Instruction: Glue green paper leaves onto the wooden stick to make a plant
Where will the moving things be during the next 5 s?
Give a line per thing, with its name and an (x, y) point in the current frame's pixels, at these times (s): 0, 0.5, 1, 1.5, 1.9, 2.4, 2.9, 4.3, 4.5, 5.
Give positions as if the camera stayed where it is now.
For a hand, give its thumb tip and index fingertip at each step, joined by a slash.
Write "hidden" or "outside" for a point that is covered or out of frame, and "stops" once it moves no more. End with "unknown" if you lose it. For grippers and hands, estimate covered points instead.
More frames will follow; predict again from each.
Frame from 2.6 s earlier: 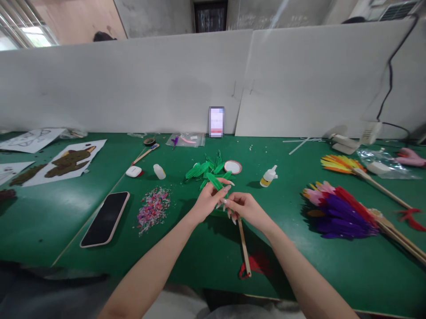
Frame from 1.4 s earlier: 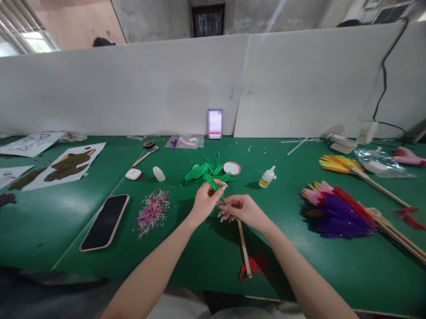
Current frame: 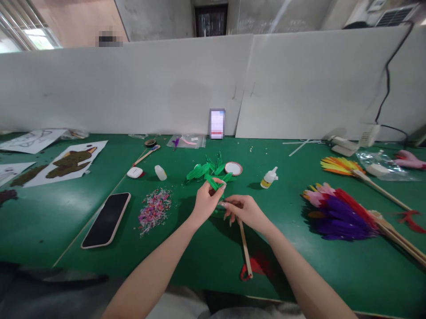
green feather: (213, 183) (212, 183) (213, 183) (214, 183) (217, 184) (222, 181) (221, 183) stops
left hand: (226, 187)/(223, 185) (224, 186)/(222, 184) (225, 186)/(222, 184) (226, 189)/(224, 186) (229, 191)/(227, 188) (230, 189)/(230, 189) (234, 193)/(229, 198) (227, 185)/(224, 192) stops
right hand: (221, 205)/(221, 208) (222, 211)/(220, 203) (223, 208)/(222, 207) (225, 199)/(225, 212) (222, 209)/(228, 215) (226, 206)/(222, 210) (224, 205)/(224, 209) (226, 207)/(224, 207) stops

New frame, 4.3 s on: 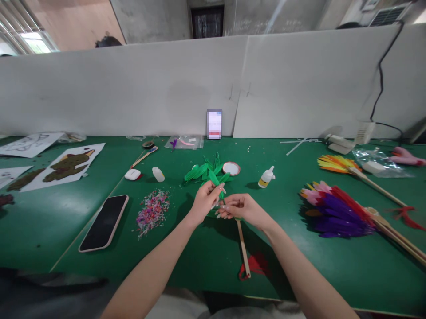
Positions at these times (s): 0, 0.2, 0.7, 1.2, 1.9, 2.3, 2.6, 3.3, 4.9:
green feather: (216, 183) (215, 183) (215, 182) (212, 181) (210, 178) (210, 178) (208, 177) (200, 173) (210, 190)
left hand: (224, 185)/(222, 192) (222, 183)/(220, 190) (222, 183)/(221, 191) (218, 181)/(216, 188) (218, 181)/(216, 187) (219, 182)/(218, 188) (217, 179)/(213, 187) (208, 174)/(203, 184) (229, 195)/(222, 193)
right hand: (223, 207)/(221, 208) (224, 213)/(218, 205) (224, 210)/(220, 205) (224, 209)/(218, 206) (223, 201)/(223, 209) (222, 204)/(228, 212) (222, 202)/(223, 210) (228, 194)/(229, 200) (158, 217)/(155, 220)

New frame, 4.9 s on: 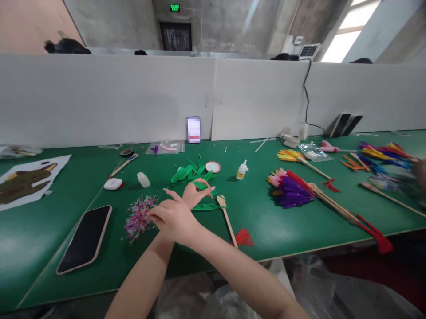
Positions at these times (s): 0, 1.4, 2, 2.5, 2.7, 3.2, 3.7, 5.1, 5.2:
green feather: (198, 186) (207, 202) stops
left hand: (215, 188)/(209, 187) (211, 198)/(205, 202) (204, 190)/(199, 199) (205, 195)/(197, 201) (203, 196)/(195, 202) (206, 197)/(198, 202) (200, 190)/(191, 202) (210, 204)/(198, 206) (211, 204)/(198, 206)
right hand: (152, 215)/(149, 219) (223, 218)/(222, 202) stops

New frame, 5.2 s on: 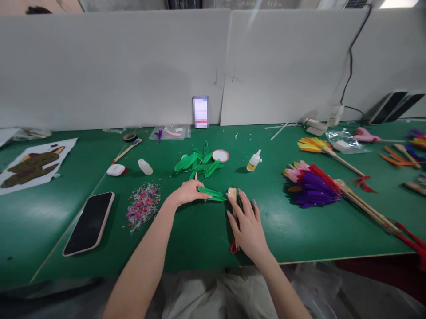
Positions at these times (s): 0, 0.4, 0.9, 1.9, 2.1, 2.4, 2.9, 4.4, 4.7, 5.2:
left hand: (215, 198)/(201, 198) (215, 196)/(203, 198) (216, 196)/(202, 196) (217, 189)/(209, 195) (217, 190)/(209, 195) (206, 179)/(202, 191) (210, 186)/(202, 195) (195, 170)/(192, 171) (206, 178)/(201, 178) (207, 172)/(202, 174)

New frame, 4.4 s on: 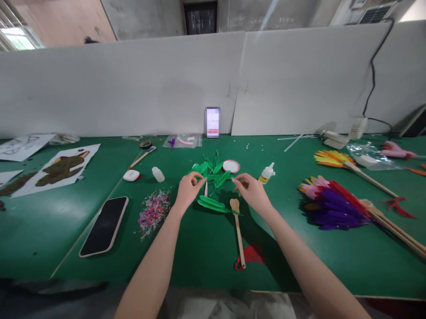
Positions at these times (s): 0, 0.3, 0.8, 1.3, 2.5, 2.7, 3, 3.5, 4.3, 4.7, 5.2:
green feather: (222, 180) (222, 180) (225, 176) (251, 176) (241, 175) (244, 178) (250, 180) (252, 178) (254, 173) (246, 183) (247, 178)
left hand: (206, 179)/(203, 180) (217, 188)/(211, 188) (217, 182)/(213, 184) (233, 184)/(227, 192) (222, 173)/(217, 187) (225, 174)/(220, 189) (229, 178)/(222, 191) (230, 179)/(224, 192) (233, 183)/(226, 196) (247, 197)/(244, 198) (248, 195)/(246, 191)
right hand: (234, 181)/(234, 183) (237, 180)/(233, 187) (240, 176)/(237, 184) (242, 178)/(245, 192) (243, 176)/(241, 189) (235, 183)/(238, 192) (236, 184)/(235, 190) (240, 182)/(237, 187) (250, 173)/(244, 188) (246, 178)/(247, 189) (245, 181)/(240, 182)

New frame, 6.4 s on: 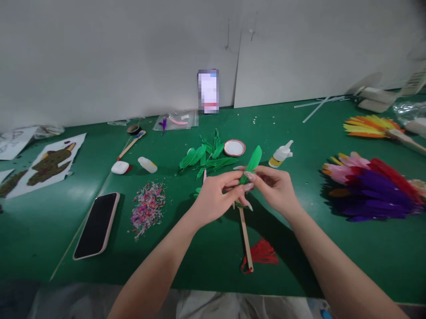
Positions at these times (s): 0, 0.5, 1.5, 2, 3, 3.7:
green feather: (252, 165) (251, 165) (251, 165) (248, 163) (227, 157) (225, 160)
left hand: (252, 188)/(254, 174) (251, 187)/(253, 176) (249, 187)/(253, 178) (250, 185)/(252, 171) (236, 175)/(232, 175) (235, 176)/(232, 179)
right hand: (246, 175)/(239, 173) (244, 175)/(243, 183) (244, 177)/(240, 182) (254, 168)/(245, 179) (233, 194)/(236, 209) (234, 197)/(230, 208)

